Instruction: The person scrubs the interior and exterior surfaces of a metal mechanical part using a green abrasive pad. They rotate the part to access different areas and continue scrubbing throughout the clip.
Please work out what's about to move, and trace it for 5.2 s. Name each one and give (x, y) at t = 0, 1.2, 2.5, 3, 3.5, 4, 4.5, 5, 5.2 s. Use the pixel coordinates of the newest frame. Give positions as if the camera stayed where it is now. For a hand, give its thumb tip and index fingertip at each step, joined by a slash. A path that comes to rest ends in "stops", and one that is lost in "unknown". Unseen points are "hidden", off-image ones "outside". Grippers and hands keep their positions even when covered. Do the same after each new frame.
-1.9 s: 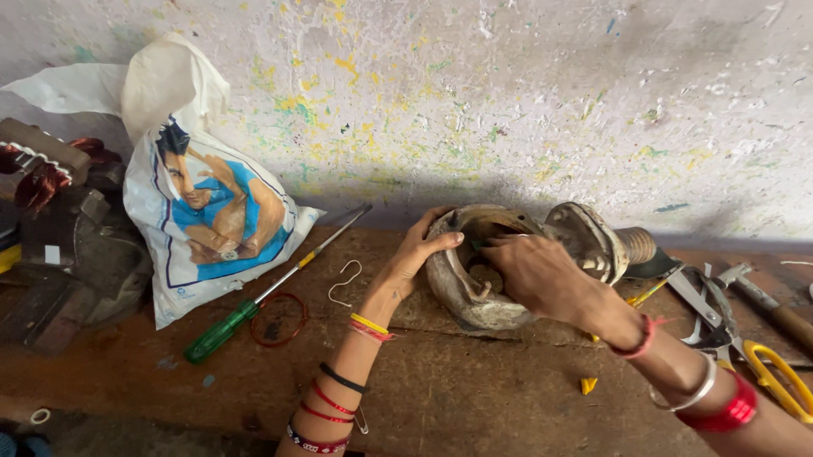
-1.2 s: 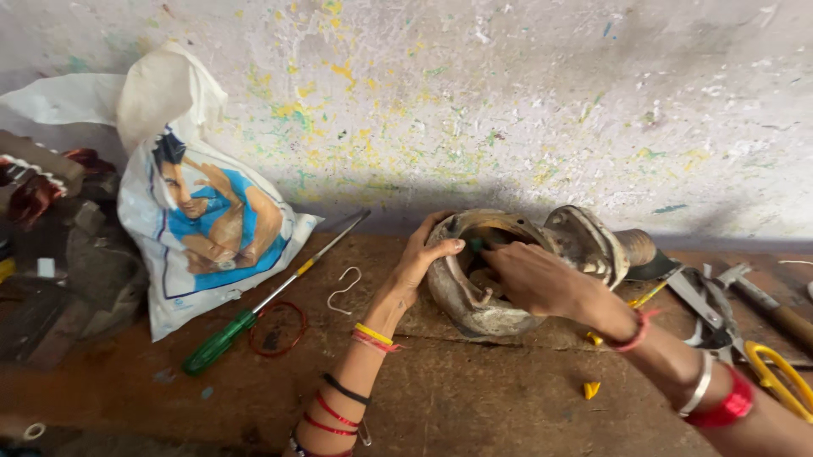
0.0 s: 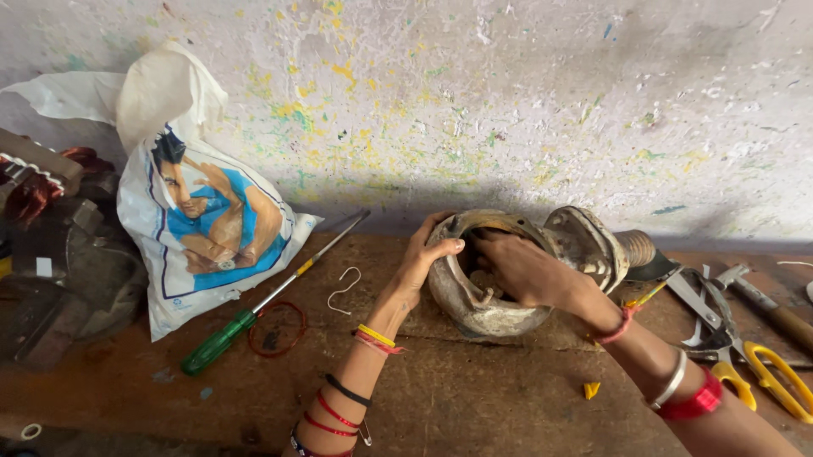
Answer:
green abrasive pad with dark back: (480, 236) hidden (476, 231) (476, 233) (475, 236) (474, 238) (482, 233) (530, 221) (552, 216)
right hand: (487, 272)/(479, 255) (481, 295)/(459, 269) (500, 263)/(471, 249) (488, 276)/(474, 270) (480, 275)/(468, 272) (488, 270)/(464, 249) (486, 265)/(478, 266) (485, 276)/(461, 258) (487, 255)/(475, 245)

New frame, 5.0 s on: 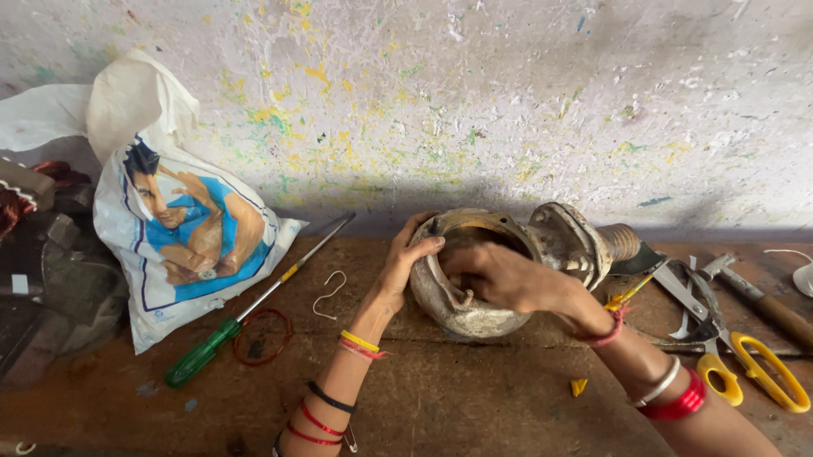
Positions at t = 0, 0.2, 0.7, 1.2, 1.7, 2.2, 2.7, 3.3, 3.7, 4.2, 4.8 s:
metal pump housing with threaded spout: (490, 268) (492, 268) (494, 269) (497, 269) (515, 294) (513, 295) (514, 289) (513, 291) stops
green abrasive pad with dark back: (509, 221) (530, 215) (592, 198) (600, 199) (609, 189) (483, 277) (491, 267) (480, 271) (477, 277) (557, 253) (665, 219)
left hand: (437, 239)/(439, 213) (439, 239)/(440, 214) (427, 222)/(438, 212) (433, 235)/(440, 222) (406, 222)/(433, 232) (465, 256)/(476, 244) (463, 253)/(475, 246) (463, 255)/(475, 244) (461, 255)/(477, 244) (460, 254)/(474, 245) (501, 197)/(505, 195)
right hand: (466, 277)/(441, 260) (467, 256)/(455, 246) (598, 209)/(589, 184) (607, 211)/(608, 190) (619, 201)/(616, 181) (529, 290)/(502, 279) (510, 294)/(508, 298) (493, 305)/(480, 294) (492, 304)/(476, 285) (491, 292)/(483, 275) (684, 237)/(674, 222)

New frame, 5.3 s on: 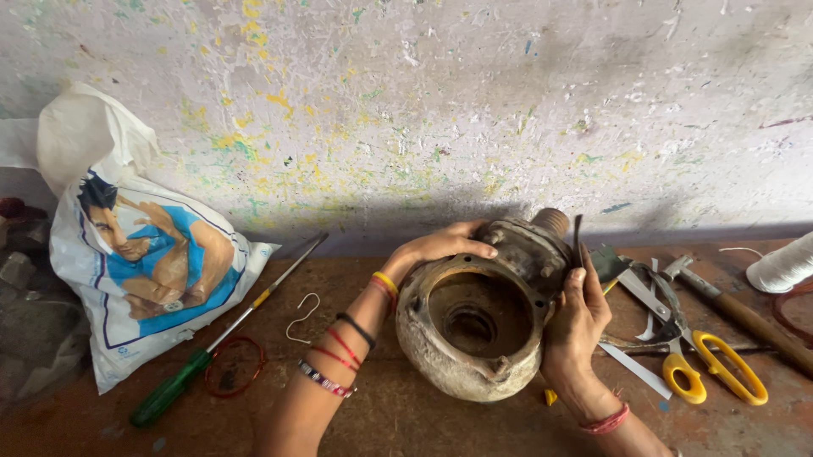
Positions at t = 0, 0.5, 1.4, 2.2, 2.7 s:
metal pump housing with threaded spout: (481, 308) (482, 332) (518, 323) (519, 279) (520, 285)
green abrasive pad with dark back: (579, 245) (530, 229) (586, 246) (547, 198) (516, 262)
left hand: (492, 255)/(494, 226) (446, 277)/(434, 252) (479, 308)/(406, 278) (458, 265)/(392, 256) (466, 266)/(438, 231)
right hand: (578, 267)/(576, 246) (552, 241)/(538, 231) (615, 271)/(590, 262) (587, 217)/(574, 204) (531, 285)/(524, 272)

